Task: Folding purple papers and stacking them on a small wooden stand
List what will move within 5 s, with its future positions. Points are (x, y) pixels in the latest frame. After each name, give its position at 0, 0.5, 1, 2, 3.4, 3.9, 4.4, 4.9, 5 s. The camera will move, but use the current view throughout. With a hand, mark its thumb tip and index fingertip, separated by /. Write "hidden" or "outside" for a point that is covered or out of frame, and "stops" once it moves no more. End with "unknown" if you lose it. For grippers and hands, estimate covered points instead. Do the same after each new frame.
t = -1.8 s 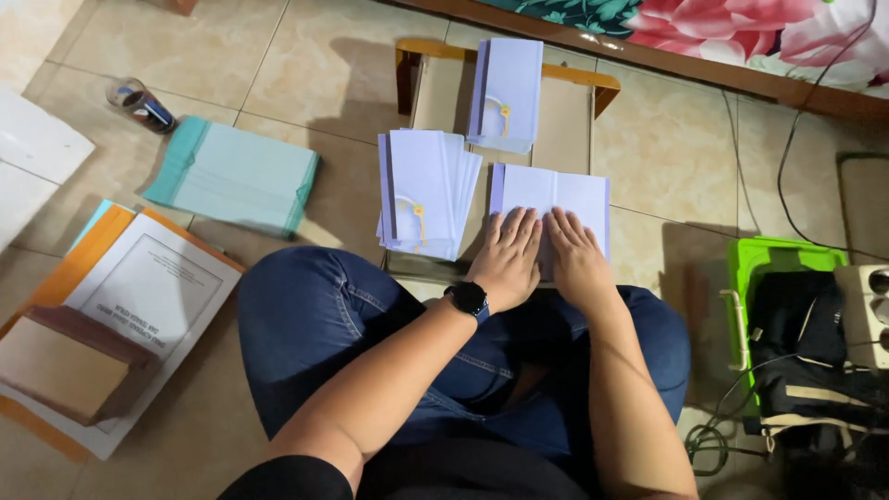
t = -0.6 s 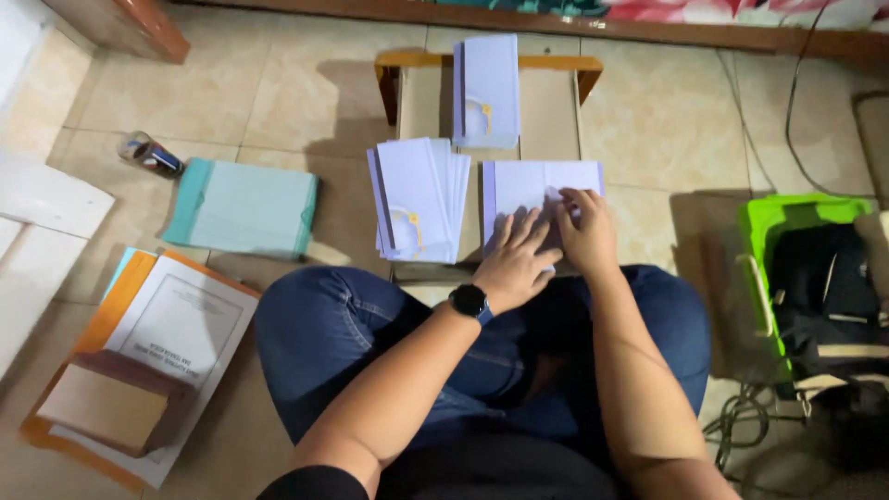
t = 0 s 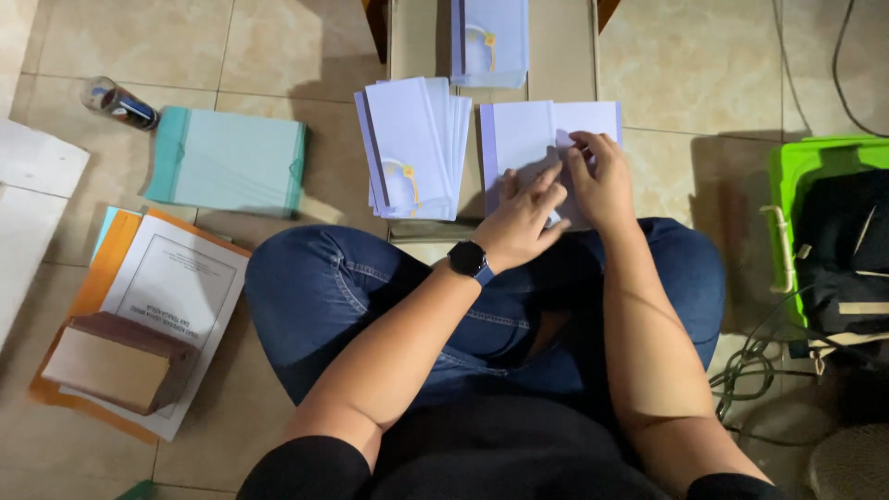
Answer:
stack of folded purple papers: (413, 150) (413, 150) (411, 141) (423, 127) (438, 208) (425, 239) (455, 196) (440, 135) (449, 125)
purple paper sheet: (521, 156) (469, 105) (422, 145) hidden hidden hidden hidden hidden hidden
left hand: (568, 221)/(562, 196) (486, 172)/(508, 144) (461, 200)/(438, 142) (412, 142)/(375, 114) (412, 212)/(409, 186) (400, 224)/(386, 212) (432, 196)/(423, 161) (438, 147)/(398, 92) (437, 143)/(406, 106)
right hand: (571, 155)/(569, 138) (567, 157)/(567, 139) (471, 185)/(470, 155) (464, 157)/(464, 133) (468, 211)/(470, 200) (454, 253)/(452, 234) (476, 206)/(487, 198) (468, 161)/(482, 121) (463, 163)/(477, 112)

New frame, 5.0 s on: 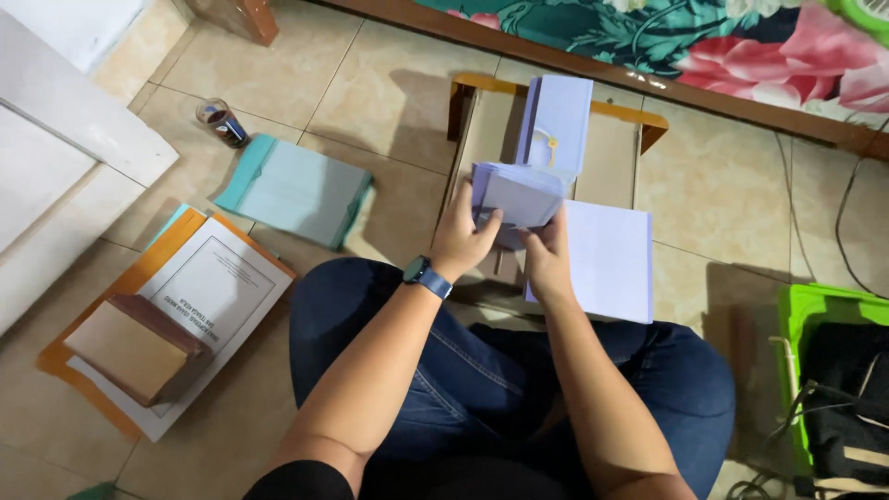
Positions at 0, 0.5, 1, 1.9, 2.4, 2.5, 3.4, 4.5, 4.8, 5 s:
stack of folded purple papers: (518, 199) (500, 207) (496, 210) (477, 214) stops
purple paper sheet: (594, 260) (594, 260) (594, 260) (594, 260) (594, 260) (594, 260) (606, 246) (565, 243) stops
left hand: (502, 211)/(484, 176) (485, 207)/(480, 184) (480, 220)/(465, 204) (457, 219)/(438, 193) (459, 224)/(436, 193) (460, 222)/(440, 186) (585, 301)/(576, 276) (567, 269)/(577, 238) (569, 271)/(575, 242) (579, 276)/(592, 257)
right hand: (518, 232)/(540, 194) (516, 227)/(524, 193) (501, 235)/(507, 208) (490, 239)/(512, 212) (536, 249)/(555, 207) (597, 244)/(621, 213) (650, 264)/(654, 240) (595, 243)/(591, 204) (600, 280)/(598, 234) (609, 300)/(623, 241)

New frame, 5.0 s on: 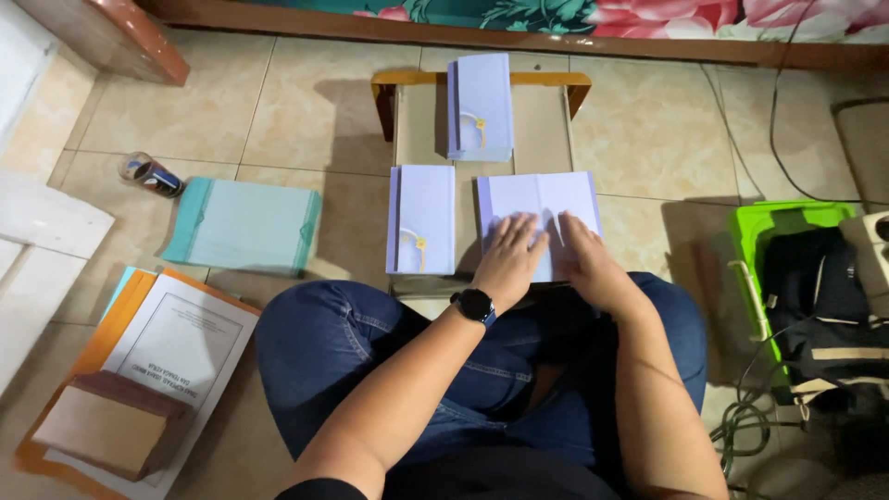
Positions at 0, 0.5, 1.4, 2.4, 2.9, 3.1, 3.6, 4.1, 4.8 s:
purple paper sheet: (511, 222) (510, 219) (423, 208) (424, 215) stops
purple paper sheet: hidden (566, 219) (566, 219) (559, 216) (499, 226) (499, 224) (504, 225) (505, 225) (496, 215)
left hand: (535, 254)/(544, 233) (560, 277)/(562, 261) (420, 241)/(450, 218) (552, 260)/(556, 226) (521, 231)/(506, 184) (530, 243)/(533, 215) (530, 240)/(531, 213) (562, 284)/(563, 253) (522, 247)/(541, 217)
right hand: (570, 271)/(568, 211) (591, 239)/(583, 203) (565, 250)/(565, 212) (573, 256)/(614, 220) (542, 270)/(530, 241) (553, 263)/(536, 225) (556, 228)/(543, 189) (602, 213)/(588, 195) (591, 214)/(579, 205)

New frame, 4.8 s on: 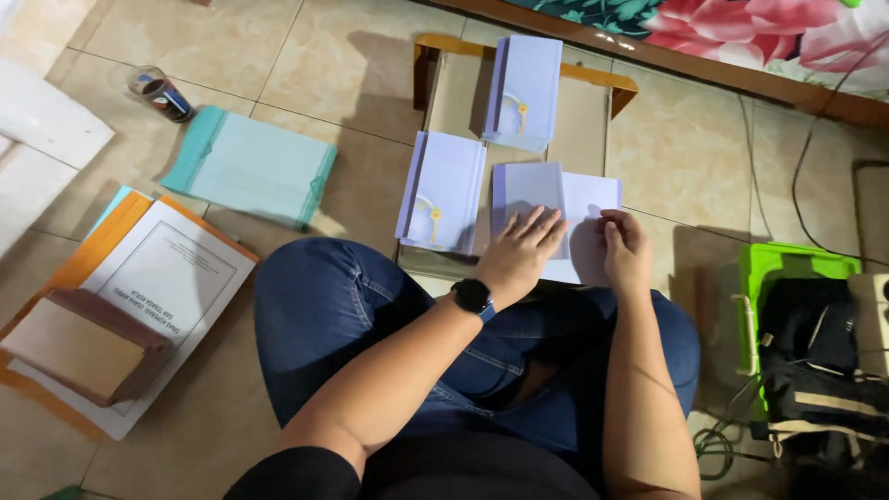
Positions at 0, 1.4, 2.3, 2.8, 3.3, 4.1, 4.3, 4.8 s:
purple paper sheet: (529, 210) (448, 201) (448, 201) (448, 201) (448, 201) (448, 201) (448, 201) hidden
purple paper sheet: (589, 211) (561, 228) (544, 218) (533, 226) (534, 229) (539, 224) (545, 223) (454, 199)
left hand: (542, 247)/(568, 220) (568, 265)/(574, 229) (551, 231)/(536, 177) (542, 243)/(552, 210) (542, 243)/(551, 213) (558, 280)/(577, 246) (550, 255)/(583, 227) (445, 248)/(483, 218)
right hand: (611, 226)/(601, 215) (599, 241)/(602, 225) (558, 263)/(553, 239) (576, 247)/(564, 202) (571, 288)/(561, 241) (601, 234)/(595, 223) (601, 235)/(594, 222) (600, 234)/(586, 226)

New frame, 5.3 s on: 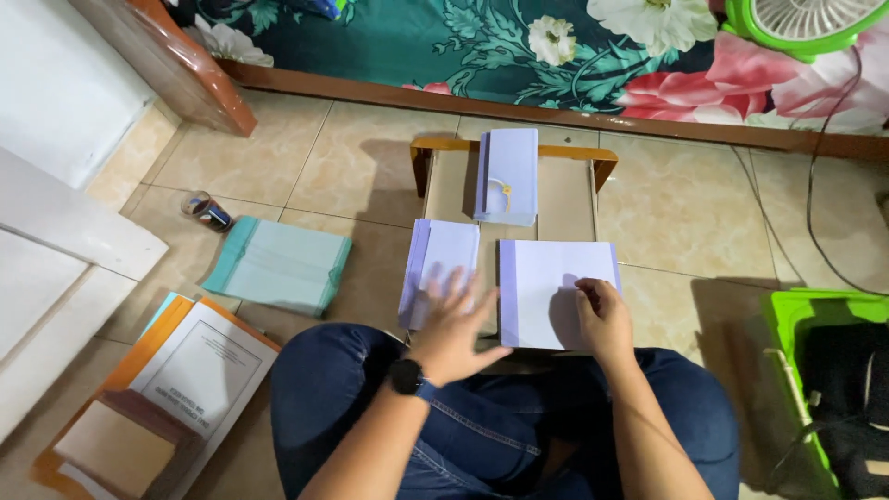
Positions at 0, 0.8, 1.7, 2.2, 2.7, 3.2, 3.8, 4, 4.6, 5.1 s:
purple paper sheet: (558, 293) (557, 281) (514, 285) (519, 285) (522, 286) (443, 272) stops
left hand: (510, 352)/(497, 288) (573, 334)/(569, 294) (540, 304)/(541, 270) (570, 354)/(576, 315) (530, 320)/(554, 276) (444, 319)/(471, 289) (568, 332)/(573, 298) (565, 332)/(572, 298) (561, 336)/(558, 302) (573, 322)/(565, 308)
right hand: (580, 294)/(576, 287) (602, 311)/(610, 293) (567, 278)/(546, 240) (608, 295)/(605, 264) (600, 291)/(589, 277) (595, 291)/(584, 281) (593, 299)/(588, 286) (606, 297)/(602, 280) (599, 302)/(599, 279) (594, 305)/(601, 274)

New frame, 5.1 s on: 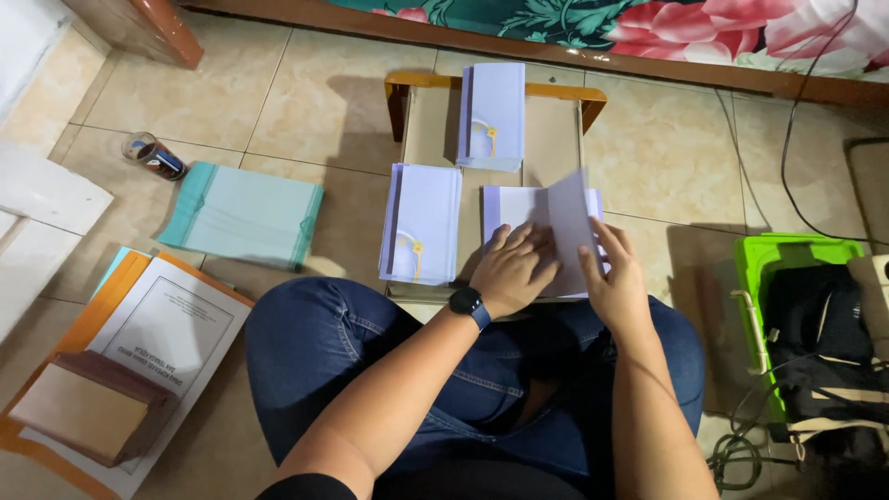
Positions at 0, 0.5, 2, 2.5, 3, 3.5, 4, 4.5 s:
purple paper sheet: (546, 236) (542, 237) (509, 234) (514, 235) (515, 232) (512, 232) (463, 191) (433, 218)
left hand: (559, 267)/(550, 253) (560, 265)/(558, 251) (521, 256)/(524, 226) (554, 306)/(556, 274) (553, 300)/(556, 286) (540, 274)/(560, 251) (449, 244)/(485, 216) (464, 290)/(450, 243)
right hand: (581, 249)/(590, 217) (582, 250)/(584, 222) (562, 292)/(559, 244) (573, 232)/(567, 216) (590, 233)/(577, 212) (592, 234)/(576, 212) (593, 234)/(576, 217) (585, 232)/(574, 217)

